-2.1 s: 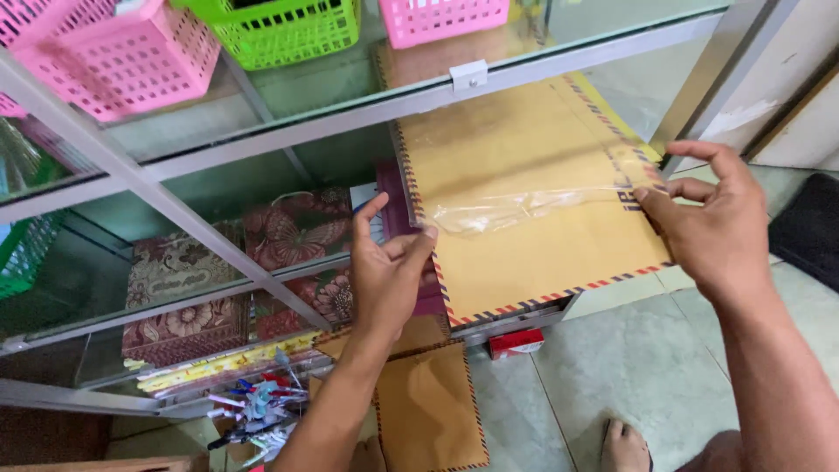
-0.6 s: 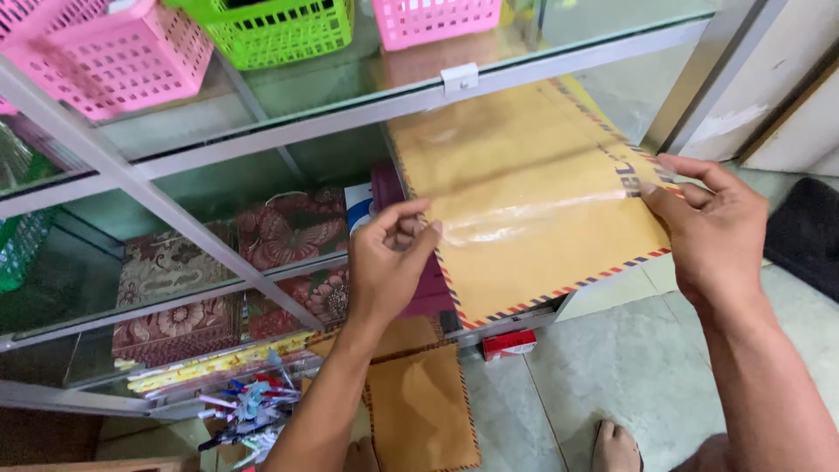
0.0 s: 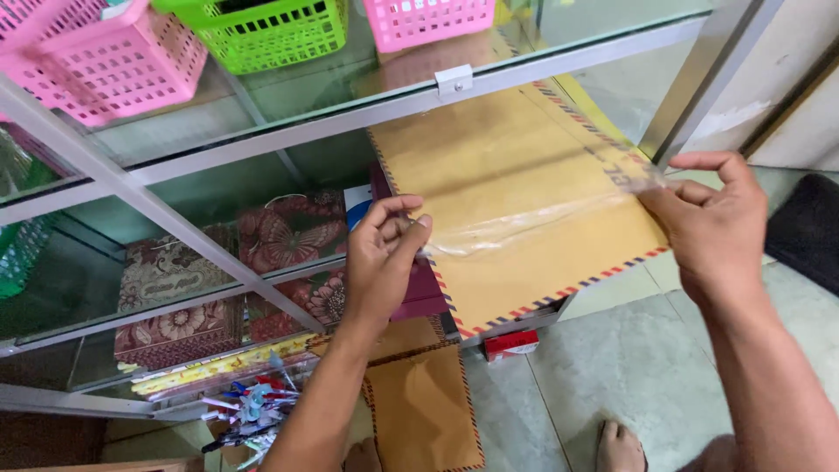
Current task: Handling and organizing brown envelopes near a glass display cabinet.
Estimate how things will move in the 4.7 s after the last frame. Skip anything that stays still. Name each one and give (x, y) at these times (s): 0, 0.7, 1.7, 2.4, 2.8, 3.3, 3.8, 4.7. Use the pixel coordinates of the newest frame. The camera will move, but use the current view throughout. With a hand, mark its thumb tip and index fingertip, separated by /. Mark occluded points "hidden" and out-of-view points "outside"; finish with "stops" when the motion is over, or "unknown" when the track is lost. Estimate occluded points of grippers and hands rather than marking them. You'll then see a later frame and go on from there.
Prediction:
plastic-wrapped stack of brown envelopes: (514, 199) (519, 191) (506, 160) (507, 155) (493, 156) (517, 150) (518, 154) (595, 91)
left hand: (427, 224)/(423, 204) (430, 220)/(401, 194) (438, 225)/(402, 194) (448, 227)/(411, 190) (431, 223)/(401, 191) (435, 204)/(412, 170) (469, 245)/(414, 186) (452, 261)/(406, 207)
right hand: (646, 184)/(676, 159) (659, 178)/(689, 171) (568, 204)/(556, 226) (562, 180)/(560, 224) (538, 230)/(559, 180) (539, 231)/(529, 198) (528, 229)/(530, 180) (505, 287)/(511, 234)

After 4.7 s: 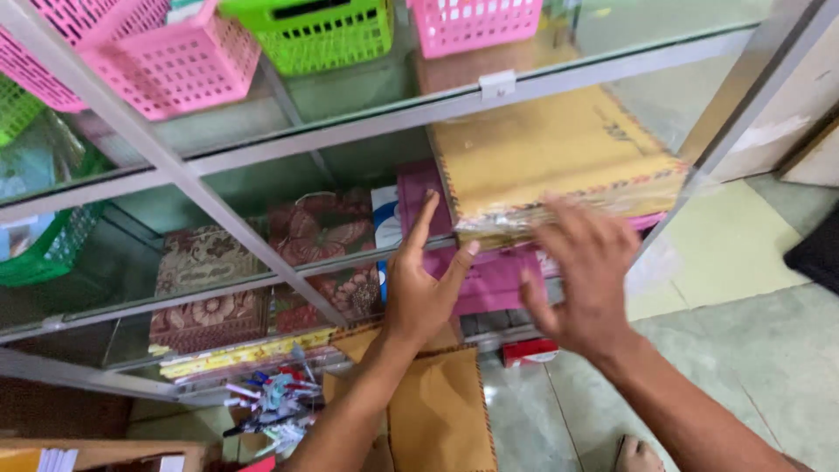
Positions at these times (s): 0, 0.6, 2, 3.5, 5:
brown string-tie envelope with striped border: (439, 413) (442, 338) (466, 312) (466, 386) (453, 379)
left hand: (475, 247)/(432, 194) (424, 316)/(415, 310) (420, 290)/(398, 254) (471, 359)/(484, 365) (451, 356)/(453, 332)
right hand: (525, 276)/(534, 224) (488, 303)/(493, 290) (481, 277)/(484, 275) (480, 441)/(475, 432) (516, 404)/(496, 401)

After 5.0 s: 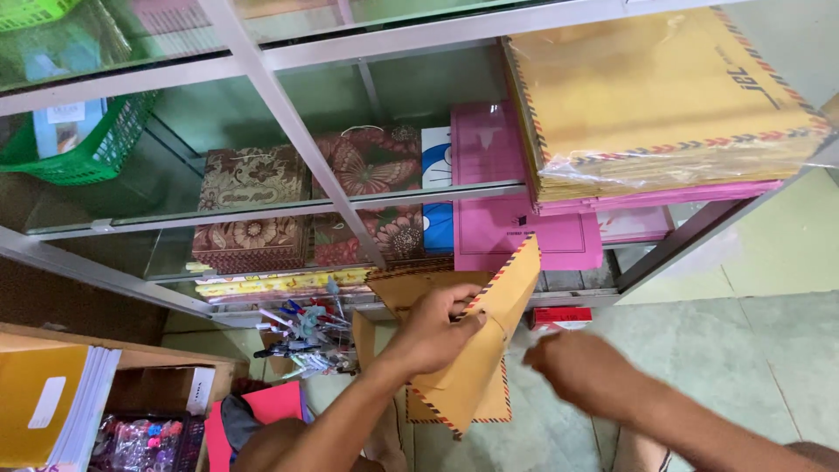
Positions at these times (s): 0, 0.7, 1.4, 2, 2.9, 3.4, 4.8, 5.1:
brown string-tie envelope with striped border: (485, 338) (509, 350) (540, 348) (488, 350) (519, 328) (518, 335) (505, 300) (538, 318)
left hand: (484, 315)/(487, 293) (493, 351)/(496, 326) (491, 333)/(483, 336) (485, 329)/(495, 338) (505, 341)/(493, 320) (455, 291)/(453, 264) (401, 299)/(392, 288) (394, 293)/(389, 285)
right hand: (543, 371)/(522, 366) (549, 343)/(536, 275) (570, 301)/(557, 286) (543, 350)/(516, 318) (539, 360)/(525, 344) (554, 313)/(566, 315) (568, 321)/(557, 317) (584, 297)/(569, 298)

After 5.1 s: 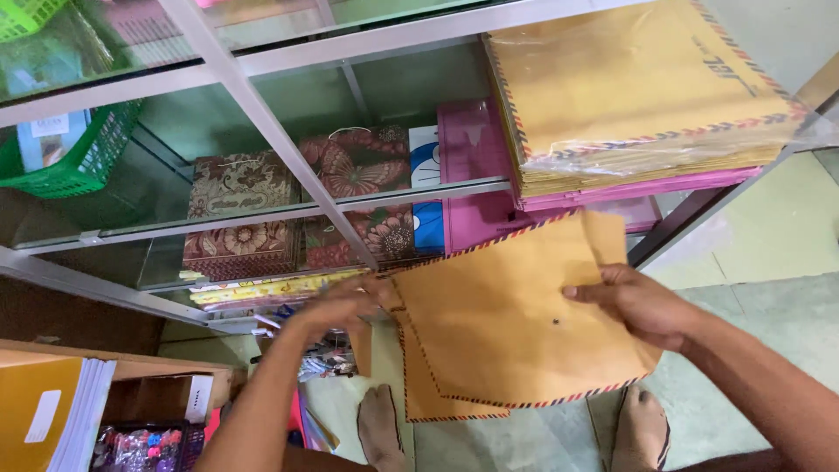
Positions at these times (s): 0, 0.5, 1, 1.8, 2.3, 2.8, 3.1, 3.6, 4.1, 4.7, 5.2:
brown string-tie envelope with striped border: (522, 315) (552, 305) (518, 334) (519, 352) (509, 343) (501, 299) (506, 301) (529, 309) (476, 352) (491, 365) (490, 331)
left hand: (381, 296)/(376, 288) (444, 302)/(442, 273) (511, 361)/(507, 341) (504, 350)/(500, 336) (476, 326)/(473, 309) (443, 280)/(446, 268) (439, 274)/(442, 270) (449, 278)/(445, 263) (501, 328)/(501, 300) (502, 346)/(508, 320) (493, 320)/(486, 309)
right hand: (565, 291)/(552, 293) (549, 360)/(521, 342) (539, 386)/(521, 387) (535, 392)/(531, 385) (579, 306)/(579, 285) (553, 309)/(559, 303) (568, 288)/(576, 286) (578, 270)/(581, 273) (537, 318)/(517, 295) (515, 341)/(517, 333) (529, 333)/(529, 319)

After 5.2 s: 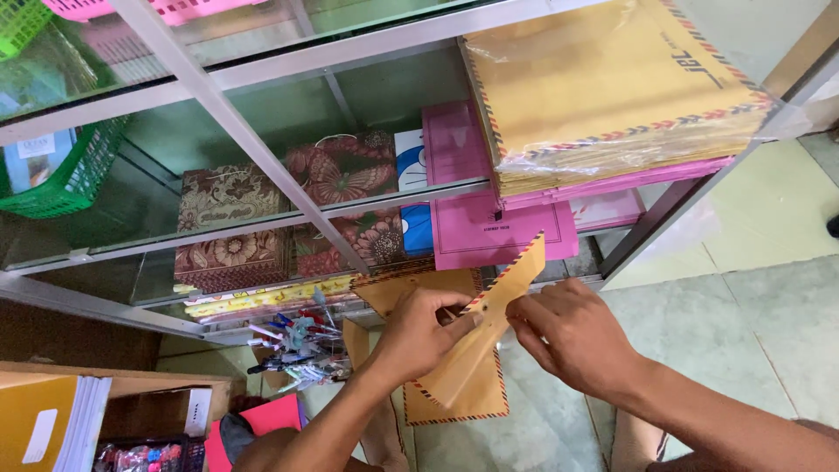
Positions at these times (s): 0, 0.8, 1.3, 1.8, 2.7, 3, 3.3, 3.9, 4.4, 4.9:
brown string-tie envelope with striped border: (480, 328) (467, 334) (473, 345) (488, 344) (490, 325) (486, 331) (507, 337) (518, 368) (501, 335) (494, 347)
left hand: (482, 316)/(476, 307) (461, 313)/(464, 316) (461, 318)/(464, 314) (474, 321)/(490, 310) (464, 305)/(478, 277) (474, 316)/(486, 290) (500, 329)/(507, 298) (510, 348)/(522, 341) (490, 308)/(506, 298) (498, 334)/(508, 310)
right hand: (517, 328)/(516, 315) (548, 300)/(542, 288) (545, 307)/(546, 296) (536, 309)/(528, 299) (529, 320)/(526, 311) (513, 351)/(509, 333) (530, 318)/(532, 304) (518, 330)/(513, 317) (510, 362)/(505, 351) (531, 305)/(522, 288)

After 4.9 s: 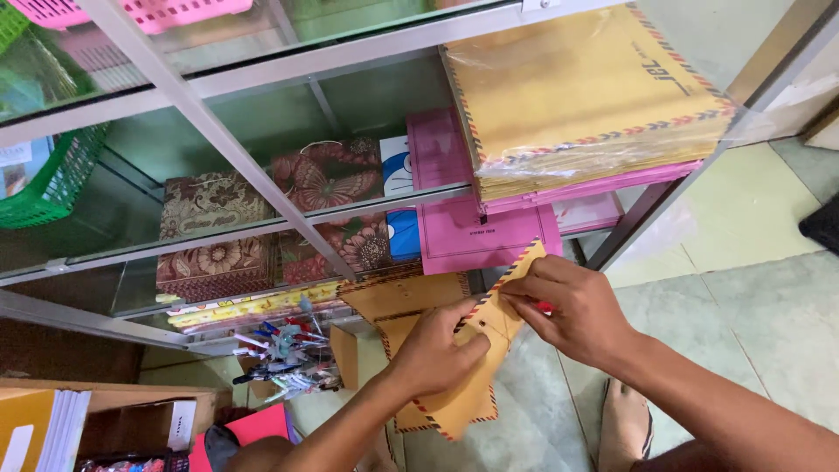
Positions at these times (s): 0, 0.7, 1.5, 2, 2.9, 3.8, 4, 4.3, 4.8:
brown string-tie envelope with striped border: (480, 347) (471, 346) (477, 350) (476, 340) (495, 342) (481, 328) (487, 342) (480, 348) (483, 363)
left hand: (484, 334)/(494, 310) (502, 353)/(476, 342) (485, 339)/(496, 325) (473, 314)/(482, 325) (477, 322)/(490, 305) (474, 322)/(488, 303) (478, 335)/(499, 313) (473, 339)/(490, 321) (479, 348)/(493, 348)
right hand: (516, 304)/(507, 288) (497, 319)/(496, 309) (497, 339)/(483, 325) (500, 346)/(487, 329) (528, 304)/(512, 292) (506, 367)/(504, 353) (505, 348)/(505, 336) (524, 329)/(515, 317) (515, 329)/(510, 315)

